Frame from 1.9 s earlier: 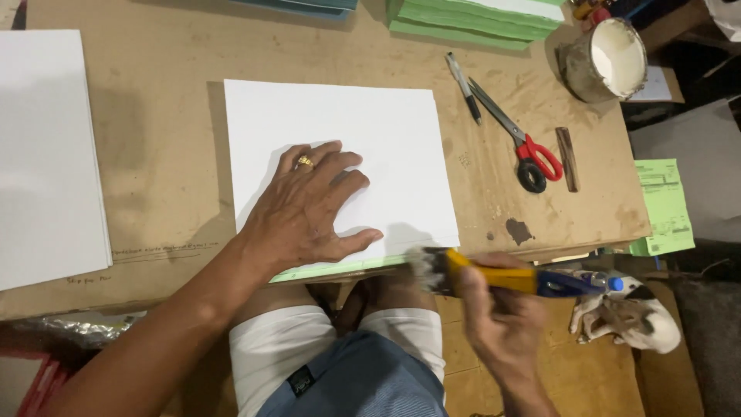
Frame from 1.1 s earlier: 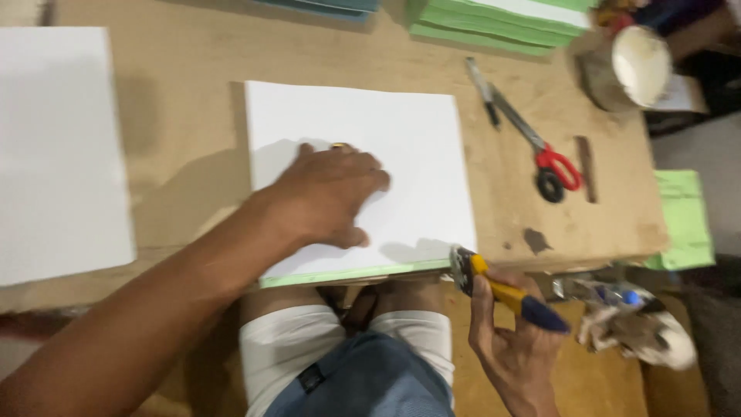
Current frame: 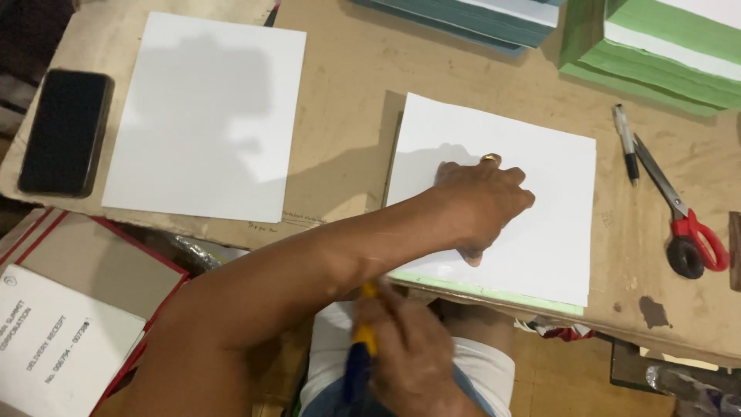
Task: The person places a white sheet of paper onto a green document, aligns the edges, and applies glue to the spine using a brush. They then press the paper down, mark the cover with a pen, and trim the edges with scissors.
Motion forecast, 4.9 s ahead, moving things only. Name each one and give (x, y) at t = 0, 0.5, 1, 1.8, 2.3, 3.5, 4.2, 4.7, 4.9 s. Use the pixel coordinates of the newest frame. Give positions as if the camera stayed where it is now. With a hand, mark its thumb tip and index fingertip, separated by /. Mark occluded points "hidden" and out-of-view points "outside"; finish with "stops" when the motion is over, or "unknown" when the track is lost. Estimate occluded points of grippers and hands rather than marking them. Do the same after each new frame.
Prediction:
yellow and blue glue brush: (364, 342) (352, 340) (371, 347) (714, 403) (462, 341) (653, 365) outside hidden hidden
left hand: (467, 261)/(507, 219) (464, 259)/(505, 222) (464, 260)/(505, 223) (441, 248)/(487, 215) (452, 245)/(498, 220) (447, 247)/(491, 216) (457, 236)/(483, 196) (428, 201)/(443, 168) (410, 224)/(423, 183)
right hand: (378, 323)/(371, 304) (376, 332)/(354, 317) (374, 349)/(367, 321) (669, 371)/(678, 371) (441, 333)/(444, 321) (609, 348)/(620, 343) outside (626, 180)/(629, 163) (576, 150)/(592, 109)

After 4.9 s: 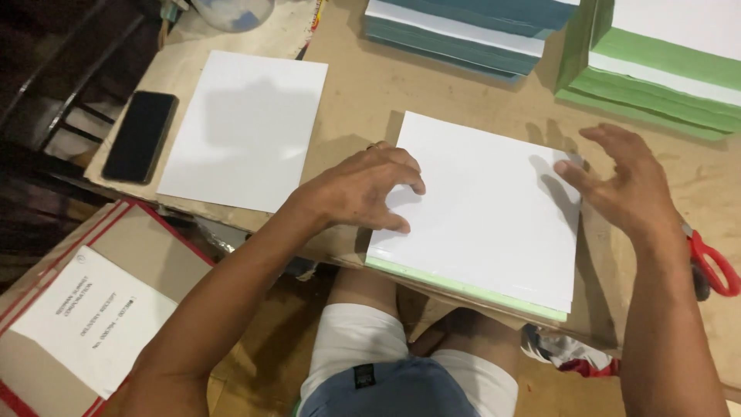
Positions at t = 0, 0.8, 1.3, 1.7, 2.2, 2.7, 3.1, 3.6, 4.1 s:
white sheet of paper: (479, 212) (483, 203) (489, 209) (576, 175) (323, 102) (240, 172) (250, 189) stops
white sheet of paper: hidden hidden (476, 226) (476, 226) (476, 226) (476, 226) (476, 226) (486, 214) (492, 223)
left hand: (404, 230)/(419, 195) (401, 234)/(416, 199) (401, 233)/(413, 199) (382, 146)/(383, 111) (230, 121)/(205, 118) (167, 168)/(166, 145) (372, 183)/(394, 173) (422, 200)/(442, 205) (236, 158)/(211, 135)
right hand: (563, 168)/(581, 132) (553, 167)/(574, 122) (573, 207)/(588, 198) (656, 213)/(648, 196) (605, 204)/(580, 181) (640, 251)/(633, 237) (605, 191)/(594, 186) (589, 163)/(585, 162) (593, 167)/(606, 150)

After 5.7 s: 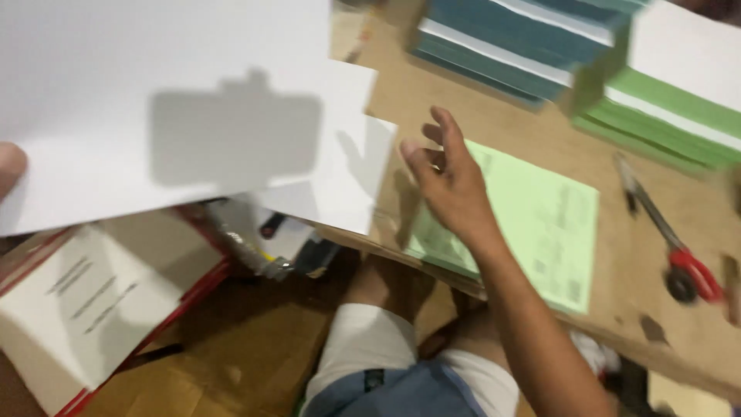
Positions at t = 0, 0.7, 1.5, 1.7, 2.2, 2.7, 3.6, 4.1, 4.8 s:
white sheet of paper: (156, 98) outside (652, 188) (574, 202) (539, 205) (535, 211) (518, 212) (509, 214) (512, 212)
left hand: (64, 175)/(15, 189) (706, 313)/outside (462, 212)/(477, 171) (414, 270)/(420, 230) (422, 265)/(420, 217) (419, 259)/(421, 233) (423, 256)/(424, 241) (413, 251)/(413, 242) (416, 255)/(419, 243)
right hand: (405, 148)/(437, 111) outside (692, 278)/(693, 253) (621, 269)/(634, 294) (590, 251)/(608, 285) (593, 251)/(590, 235) (595, 257)/(591, 246) (584, 261)/(590, 254) (577, 313)/(580, 296)

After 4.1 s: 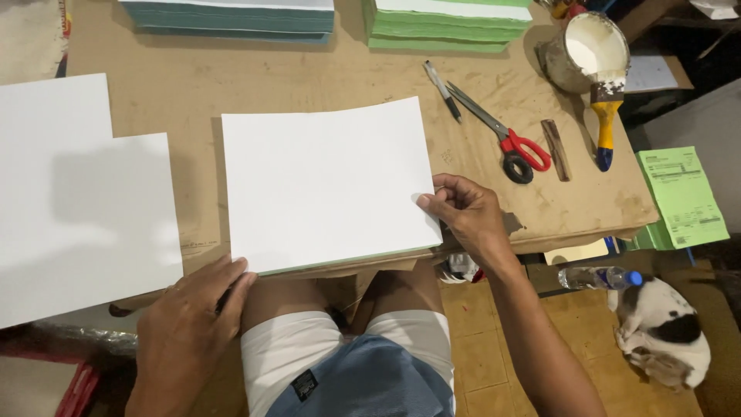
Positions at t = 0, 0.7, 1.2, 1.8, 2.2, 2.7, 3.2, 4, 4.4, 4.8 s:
grey and black pen: (442, 91) (442, 91) (442, 91) (442, 91) (442, 91) (442, 91) (442, 91) (364, 157) (367, 139) (469, 103)
left hand: (245, 276)/(240, 267) (249, 280)/(242, 268) (322, 285)/(327, 250) (266, 283)/(278, 266) (235, 281)/(248, 271) (240, 288)/(251, 273) (249, 288)/(246, 273) stops
right hand: (421, 197)/(427, 186) (432, 252)/(425, 237) (431, 250)/(425, 240) (434, 248)/(427, 243) (378, 292)/(349, 260) (429, 260)/(417, 249) (484, 131)/(478, 125) (337, 177)/(332, 178) (340, 159)/(337, 165) (460, 115)/(447, 146)

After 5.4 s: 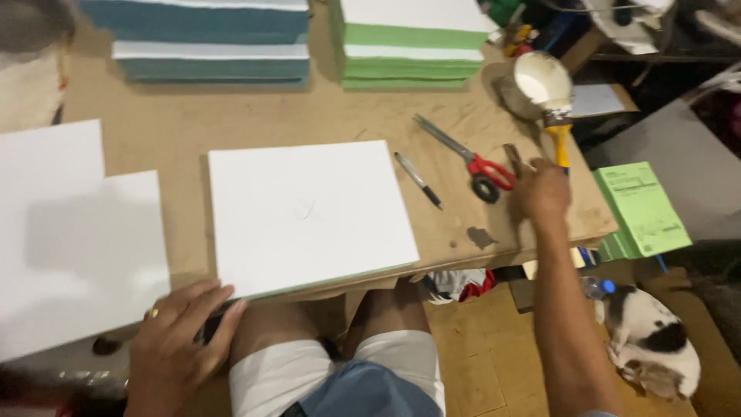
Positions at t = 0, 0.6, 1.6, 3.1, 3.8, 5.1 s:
flat brown creasing stick: (518, 166) (497, 252) (387, 281) (230, 313) (394, 269) (486, 207)
left hand: (239, 301)/(230, 292) (281, 261)/(266, 218) (276, 301)/(270, 216) (222, 321)/(235, 226) (229, 315)/(235, 231) (226, 308)/(240, 301)
right hand: (526, 169)/(526, 177) (507, 257)/(479, 243) (386, 305)/(390, 274) (251, 345)/(236, 306) (394, 292)/(389, 258) (320, 287)/(317, 284)

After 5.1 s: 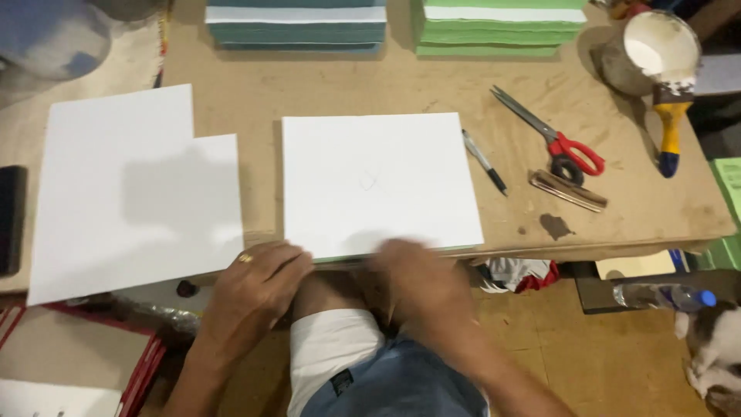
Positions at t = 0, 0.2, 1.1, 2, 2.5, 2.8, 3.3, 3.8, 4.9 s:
left hand: (293, 265)/(306, 259) (295, 268)/(304, 258) (368, 259)/(361, 247) (418, 255)/(420, 253) (279, 264)/(280, 258) (287, 273)/(295, 259) (295, 264)/(299, 256) (408, 251)/(412, 245) (295, 255)/(288, 256)
right hand: (380, 255)/(376, 253) (327, 270)/(318, 259) (460, 253)/(463, 245) (468, 248)/(463, 238) (427, 238)/(437, 223) (314, 265)/(310, 262) (464, 255)/(460, 256) (475, 245)/(481, 218) (320, 267)/(303, 262)

